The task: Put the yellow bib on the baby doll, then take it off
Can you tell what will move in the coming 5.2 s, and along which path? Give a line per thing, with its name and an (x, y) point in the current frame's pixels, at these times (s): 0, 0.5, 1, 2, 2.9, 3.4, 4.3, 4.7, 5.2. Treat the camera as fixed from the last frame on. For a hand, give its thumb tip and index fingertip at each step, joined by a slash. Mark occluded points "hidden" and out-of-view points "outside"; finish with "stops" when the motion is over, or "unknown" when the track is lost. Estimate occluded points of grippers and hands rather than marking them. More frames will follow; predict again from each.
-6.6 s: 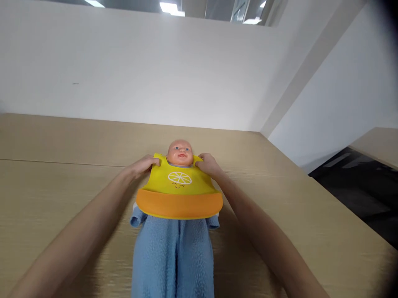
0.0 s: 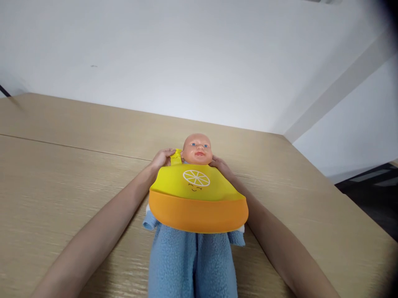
yellow bib with orange pocket: (198, 195) (198, 195) (197, 193) (198, 195) (196, 193) (195, 190) (197, 215) stops
baby doll in blue overalls: (194, 239) (195, 239) (195, 238) (195, 239) (192, 238) (192, 238) (193, 277) (191, 266) (190, 274)
left hand: (178, 151)/(182, 153) (182, 153)/(181, 158) (179, 159)/(178, 164) (178, 157)/(178, 154) (175, 168)/(179, 165) (174, 173)/(175, 171) outside outside outside
right hand: (206, 162)/(199, 155) (207, 161)/(199, 155) (207, 163)/(200, 155) (206, 162)/(201, 158) (217, 179)/(209, 170) (218, 179)/(214, 171) outside outside outside

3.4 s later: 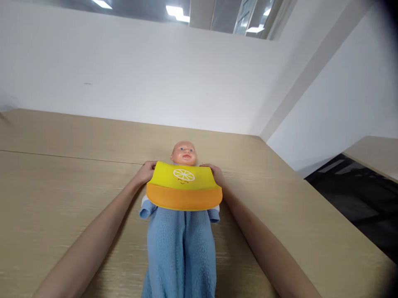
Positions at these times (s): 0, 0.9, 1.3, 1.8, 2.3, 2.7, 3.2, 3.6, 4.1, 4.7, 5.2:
baby doll in blue overalls: (182, 222) (181, 242) (180, 238) (180, 243) (180, 248) (180, 250) (181, 255) stops
left hand: (166, 172)/(166, 171) outside outside outside outside outside outside outside outside outside outside
right hand: (203, 174)/(200, 168) outside outside outside outside outside outside outside outside outside outside

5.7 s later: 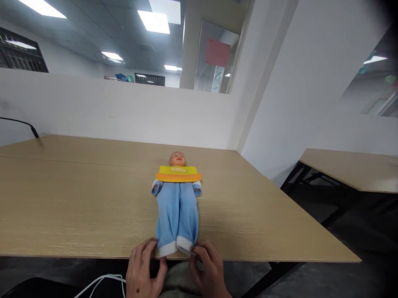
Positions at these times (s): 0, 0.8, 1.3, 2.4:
left hand: (159, 252)/(158, 240) (167, 245)/(175, 233) (167, 246)/(175, 233) (168, 161)/(171, 164)
right hand: (197, 254)/(193, 255) (197, 250)/(190, 239) (197, 252)/(192, 237) (190, 162)/(189, 165)

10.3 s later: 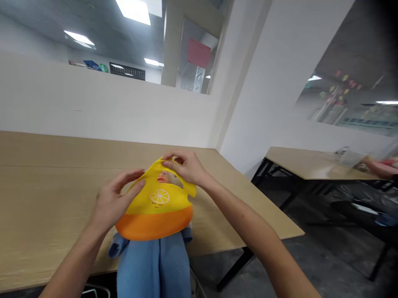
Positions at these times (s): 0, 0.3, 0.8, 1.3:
yellow bib with orange pocket: (157, 206) (193, 187) (223, 206) (222, 206)
left hand: (144, 180)/(143, 172) (123, 216)/(126, 212) (121, 225)/(127, 219) (121, 223)/(126, 218)
right hand: (164, 162)/(163, 163) (208, 139)/(208, 140) (239, 180)/(239, 180) (248, 196)/(249, 193)

